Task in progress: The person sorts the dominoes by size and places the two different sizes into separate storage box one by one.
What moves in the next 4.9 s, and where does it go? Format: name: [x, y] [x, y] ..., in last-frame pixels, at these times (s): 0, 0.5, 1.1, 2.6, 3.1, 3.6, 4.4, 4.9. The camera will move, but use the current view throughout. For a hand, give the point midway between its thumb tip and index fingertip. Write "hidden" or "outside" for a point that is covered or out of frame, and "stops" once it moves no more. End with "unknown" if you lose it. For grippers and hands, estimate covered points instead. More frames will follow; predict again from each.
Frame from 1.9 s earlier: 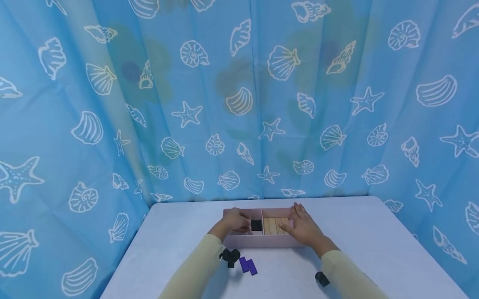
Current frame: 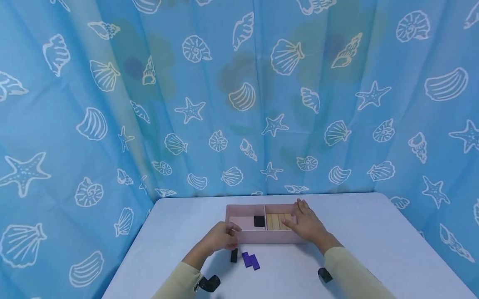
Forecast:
black domino: [234, 256] [234, 256] [234, 255] [237, 255] [235, 248] [233, 233] [233, 217] [237, 215]
left hand: [244, 232] [239, 243] [237, 250] [241, 249] [238, 243] [236, 228] [237, 213] [242, 212]

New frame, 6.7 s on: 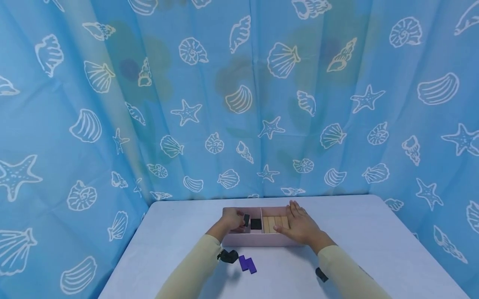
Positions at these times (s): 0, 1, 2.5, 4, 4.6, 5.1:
left hand: [247, 214] [247, 219] [249, 217] [241, 218] [240, 226] [246, 245]

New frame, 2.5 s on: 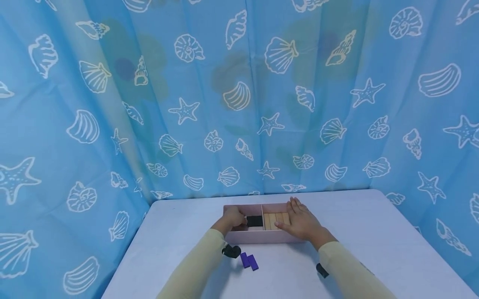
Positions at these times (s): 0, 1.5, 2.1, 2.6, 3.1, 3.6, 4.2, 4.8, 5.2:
purple domino: [245, 260] [245, 260] [245, 260] [245, 260] [245, 260] [245, 260] [241, 261] [238, 258] [235, 248]
left hand: [250, 215] [242, 216] [241, 224] [247, 242] [248, 254] [250, 256] [245, 255] [243, 253] [240, 244]

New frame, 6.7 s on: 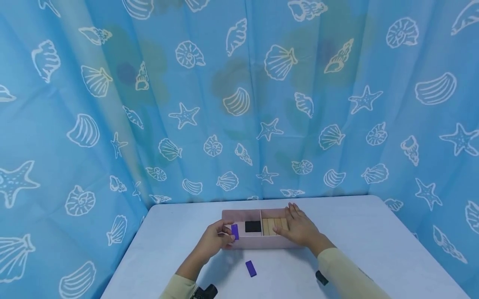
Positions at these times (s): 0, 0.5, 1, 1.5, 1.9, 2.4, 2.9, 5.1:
purple domino: [235, 232] [232, 223] [234, 221] [239, 219] [241, 219] [242, 222] [243, 224] hidden
left hand: [238, 226] [235, 217] [236, 215] [241, 215] [242, 216] stops

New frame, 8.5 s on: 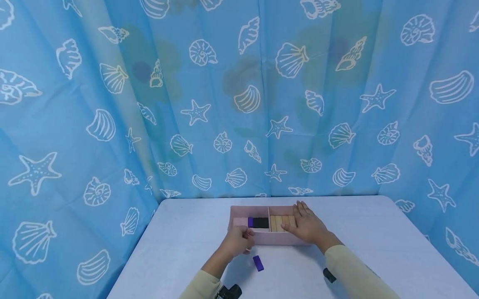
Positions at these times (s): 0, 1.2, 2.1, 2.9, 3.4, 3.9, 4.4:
purple domino: [258, 263] [258, 263] [260, 264] [258, 257] [245, 238] [242, 224] [243, 216]
left hand: [258, 235] [261, 257] [262, 259] [261, 251] [251, 234] [248, 220] [247, 212]

